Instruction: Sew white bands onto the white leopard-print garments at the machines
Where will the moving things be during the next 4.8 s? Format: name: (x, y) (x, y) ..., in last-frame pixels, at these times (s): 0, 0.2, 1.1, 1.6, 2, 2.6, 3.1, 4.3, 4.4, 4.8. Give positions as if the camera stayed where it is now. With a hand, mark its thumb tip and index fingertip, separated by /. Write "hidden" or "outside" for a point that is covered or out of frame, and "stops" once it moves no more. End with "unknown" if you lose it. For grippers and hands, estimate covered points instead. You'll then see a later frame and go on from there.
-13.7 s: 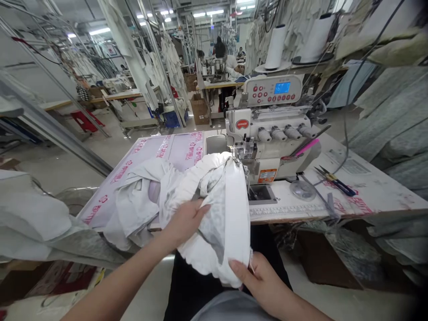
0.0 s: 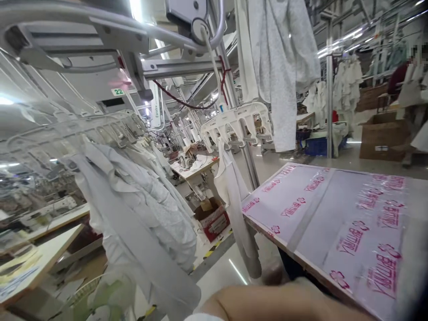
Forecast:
white leopard-print garment with waistband: hidden hidden (323, 235) (342, 245) (332, 228) (323, 227) (327, 233) (322, 239) (325, 238) (366, 251)

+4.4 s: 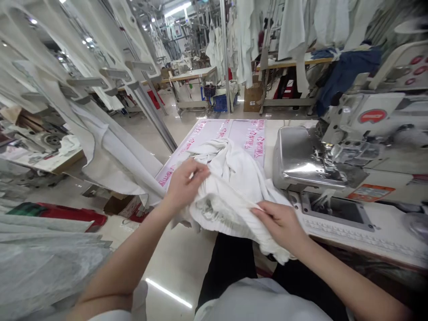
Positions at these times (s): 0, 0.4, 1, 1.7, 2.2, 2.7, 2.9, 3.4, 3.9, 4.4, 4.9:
white leopard-print garment with waistband: (227, 192) (251, 187) (266, 184) (267, 171) (265, 193) (260, 209) (250, 199) (259, 192) (269, 180) (275, 185) (264, 210)
left hand: (206, 172)/(206, 174) (311, 149)/(310, 154) (315, 142)/(321, 143) (314, 160)/(308, 153) (319, 290)/(303, 293) (306, 255)/(309, 262) (300, 207)/(288, 194) (285, 175)/(274, 185) (294, 135)/(289, 144) (336, 267)/(315, 275) (319, 235)/(311, 231)
right hand: (256, 211)/(260, 221) (307, 209)/(304, 221) (330, 195)/(324, 207) (334, 183)/(331, 199) (328, 222)/(324, 232) (318, 296)/(314, 312) (316, 298)/(314, 318) (314, 266)/(319, 289) (323, 209)/(323, 224) (333, 201)/(326, 205) (336, 286)/(330, 308)

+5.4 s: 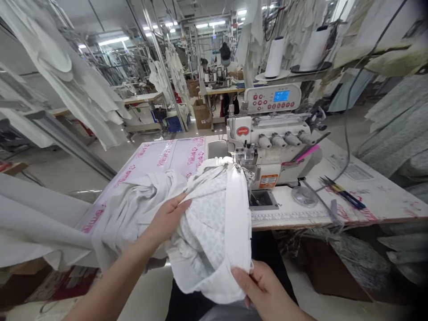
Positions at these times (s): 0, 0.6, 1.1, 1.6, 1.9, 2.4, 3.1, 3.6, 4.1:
white leopard-print garment with waistband: (184, 223) (182, 199) (184, 199) (185, 218) (182, 221) (183, 203) (185, 210) (186, 217) (188, 220)
left hand: (191, 199)/(196, 199) (195, 158)/(196, 164) (230, 246)/(222, 260) (224, 231)/(229, 221) (205, 205)/(202, 211) (195, 169)/(197, 171) (232, 272)/(225, 287) (228, 284)/(233, 272) (232, 319)/outside
right hand: (233, 266)/(239, 288) (234, 206)/(239, 221) (233, 193)/(238, 204) (231, 284)/(241, 315) (230, 284)/(241, 310) (233, 230)/(242, 250) (233, 204)/(239, 217) (240, 271)/(252, 296) (238, 311)/outside

